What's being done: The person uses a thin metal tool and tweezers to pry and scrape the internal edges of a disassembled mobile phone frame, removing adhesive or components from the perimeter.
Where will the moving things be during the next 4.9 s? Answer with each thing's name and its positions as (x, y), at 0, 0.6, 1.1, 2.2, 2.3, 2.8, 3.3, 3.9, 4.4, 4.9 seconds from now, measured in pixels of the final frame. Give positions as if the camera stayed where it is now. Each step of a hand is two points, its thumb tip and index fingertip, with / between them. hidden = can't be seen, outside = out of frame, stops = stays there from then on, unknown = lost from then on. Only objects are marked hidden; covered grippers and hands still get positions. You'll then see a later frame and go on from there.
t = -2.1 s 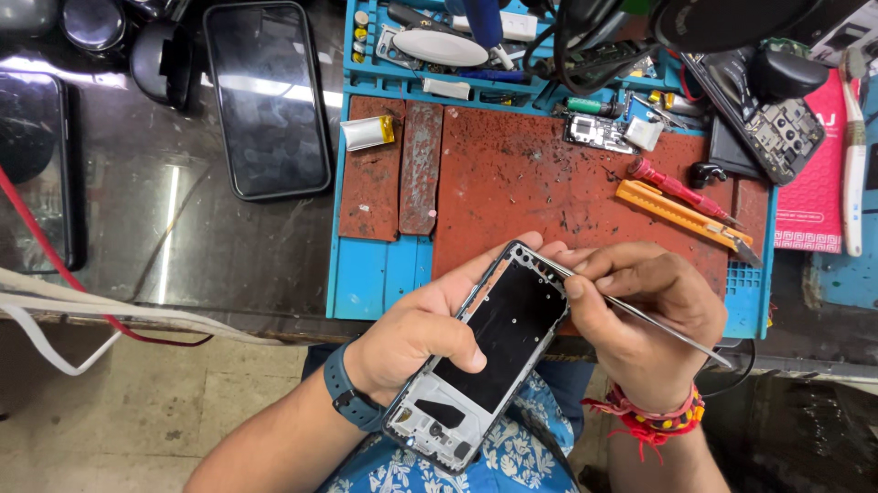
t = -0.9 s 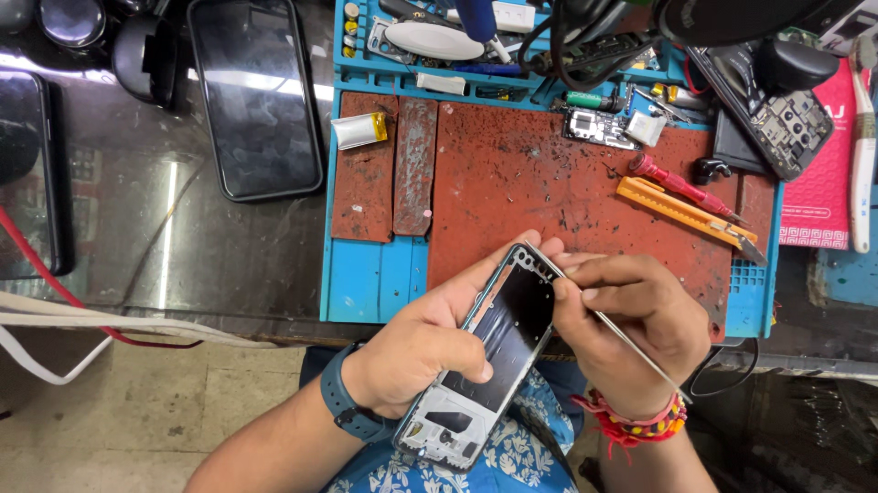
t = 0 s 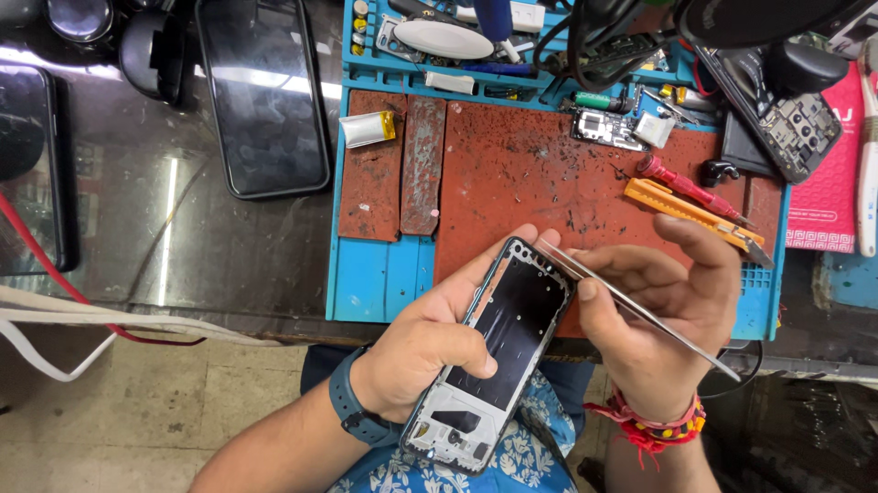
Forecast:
disassembled phone frame: (488, 355) (492, 353) (494, 353) (492, 353) (491, 353) (488, 357) (488, 359) (492, 357) (502, 365) (507, 376)
metal tweezers: (638, 310) (650, 305) (648, 306) (625, 319) (624, 321) (629, 325) (631, 332) (652, 315) (623, 304) (619, 305)
left hand: (478, 361)/(533, 231) (486, 364)/(531, 231) (487, 365)/(533, 232) (487, 369)/(543, 234) (485, 368)/(545, 235) (483, 370)/(548, 240) (481, 371)/(546, 240) (490, 370)/(551, 248) (525, 382)/(571, 248) (527, 390)/(567, 253)
right hand: (586, 279)/(660, 225) (600, 273)/(642, 246) (600, 272)/(631, 266) (569, 282)/(596, 286) (567, 285)/(593, 289) (568, 286)/(593, 287) (575, 285)/(602, 294) (636, 290)/(646, 267) (564, 279)/(571, 253) (582, 273)/(592, 268)

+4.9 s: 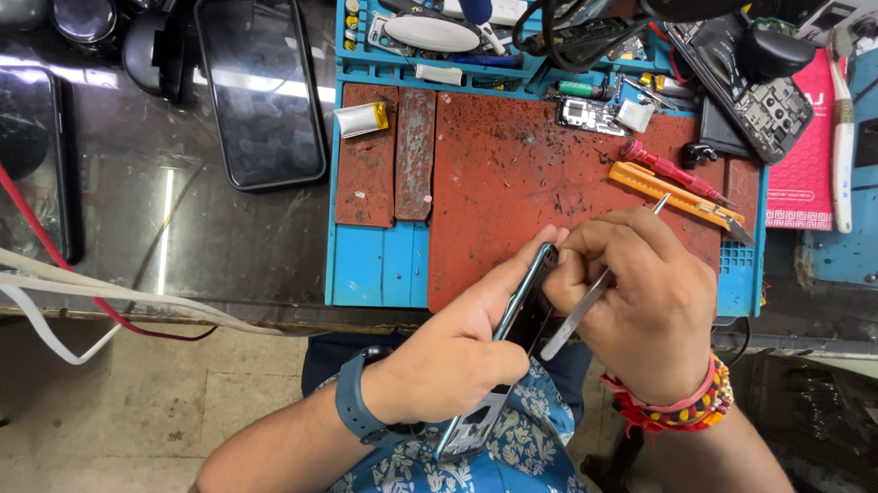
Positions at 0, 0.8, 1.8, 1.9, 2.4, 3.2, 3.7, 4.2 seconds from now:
disassembled phone frame: (499, 352) (477, 338) (469, 332) (466, 331) (466, 333) (513, 305) (552, 275) (555, 230)
metal tweezers: (604, 279) (615, 314) (574, 320) (574, 318) (579, 314) (611, 424) (708, 289) (762, 344)
left hand: (519, 364)/(554, 233) (479, 329)/(546, 234) (482, 241)/(547, 234) (475, 239)/(534, 227) (475, 243)/(535, 228) (469, 255)/(528, 165) (515, 308)/(528, 191) (502, 268)/(510, 206)
right hand: (568, 251)/(577, 245) (561, 293)/(589, 300) (522, 308)/(554, 312) (521, 303)/(554, 310) (530, 286)/(556, 300) (539, 363)/(548, 325) (639, 267)/(621, 238) (775, 343)/(721, 308)

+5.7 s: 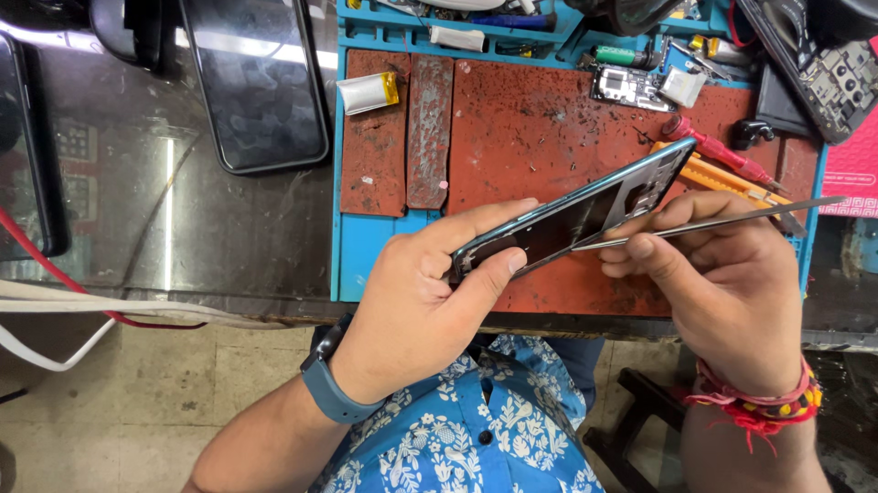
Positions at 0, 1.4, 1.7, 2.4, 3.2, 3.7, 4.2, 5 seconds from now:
disassembled phone frame: (573, 215) (565, 225) (561, 223) stops
metal tweezers: (707, 223) (614, 253) (616, 245) (625, 261) (625, 268) (605, 286) (626, 265) (632, 262)
left hand: (517, 260)/(530, 208) (506, 265)/(523, 213) (503, 262)/(523, 210) (503, 263)/(518, 212) (497, 265)/(516, 210) stops
right hand: (645, 238)/(658, 228) (553, 274)/(562, 263) (556, 262)/(564, 251) (555, 271)/(578, 261) (552, 281)/(576, 268) (529, 301)/(553, 283) (556, 274)/(584, 258) (561, 280)/(575, 260)

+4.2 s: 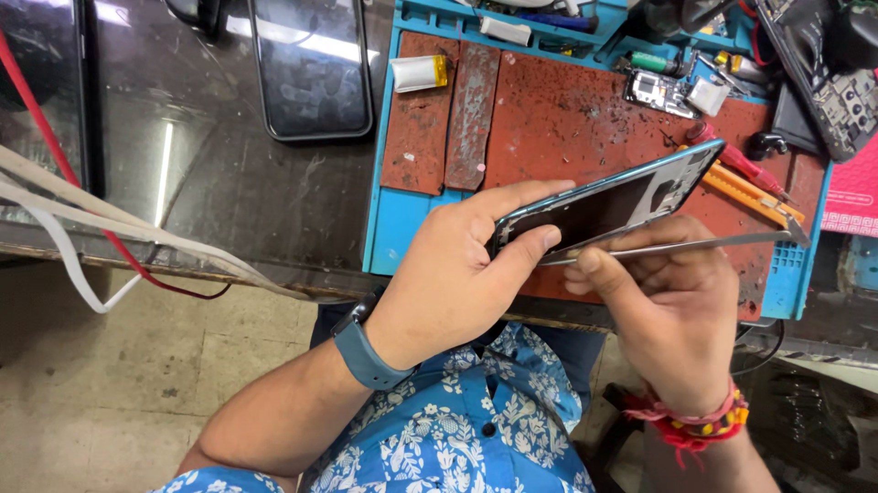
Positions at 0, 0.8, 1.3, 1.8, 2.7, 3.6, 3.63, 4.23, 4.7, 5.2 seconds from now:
metal tweezers: (664, 249) (667, 249) (663, 252) (667, 248) (653, 255) (673, 248) (680, 244) (688, 235) (669, 238) (656, 242)
right hand: (595, 256)/(623, 242) (596, 264)/(610, 246) (589, 269)/(612, 248) (595, 265)/(607, 249) (580, 268)/(594, 254) (606, 262)/(617, 253) (617, 256)/(625, 248) (620, 250)/(628, 243) (603, 255)/(615, 244) (586, 262)/(599, 248)

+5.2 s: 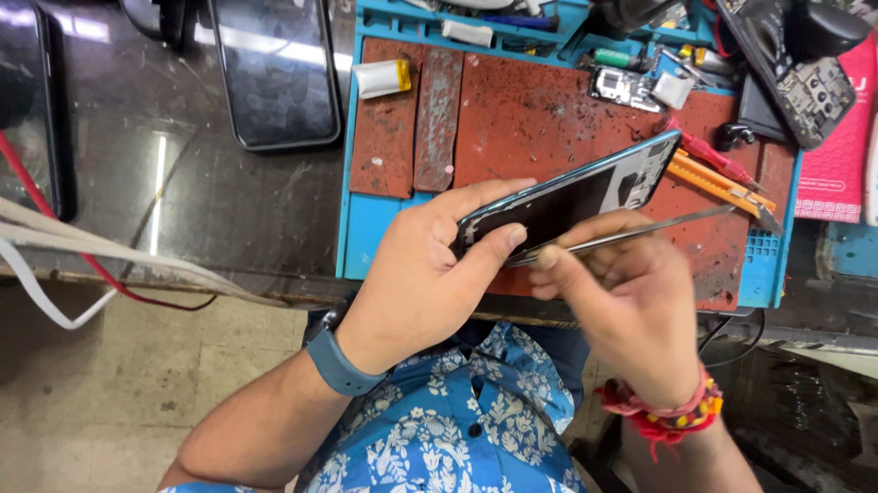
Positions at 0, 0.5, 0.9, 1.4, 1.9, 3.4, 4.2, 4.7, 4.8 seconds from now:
metal tweezers: (621, 237) (613, 238) (615, 242) (613, 223) (614, 232) (731, 214) (735, 198) (714, 210) (740, 195)
right hand: (555, 260)/(568, 245) (543, 261)/(551, 252) (546, 264)/(556, 255) (567, 245)/(573, 233) (550, 261)/(560, 244) (652, 224)/(659, 209) (665, 204)/(663, 205) (640, 218)/(637, 215) (660, 207)/(657, 208)

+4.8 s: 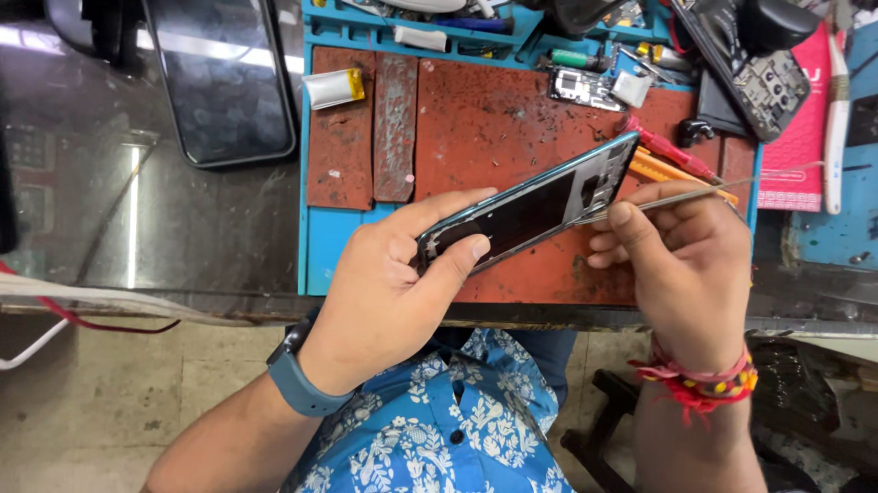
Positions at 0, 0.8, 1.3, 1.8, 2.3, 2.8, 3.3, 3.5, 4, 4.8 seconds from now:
metal tweezers: (697, 192) (694, 190) (640, 212) (647, 221) (662, 250) (606, 277) (603, 289) (568, 312) (563, 306) (463, 469)
right hand: (621, 207)/(618, 207) (608, 209)/(608, 211) (581, 227)/(583, 223) (575, 245)/(578, 231) (625, 246)/(627, 228) (573, 252)/(566, 232) (568, 263)/(562, 247) (540, 283)/(530, 282) (540, 263)/(532, 252) (422, 426)/(417, 393)

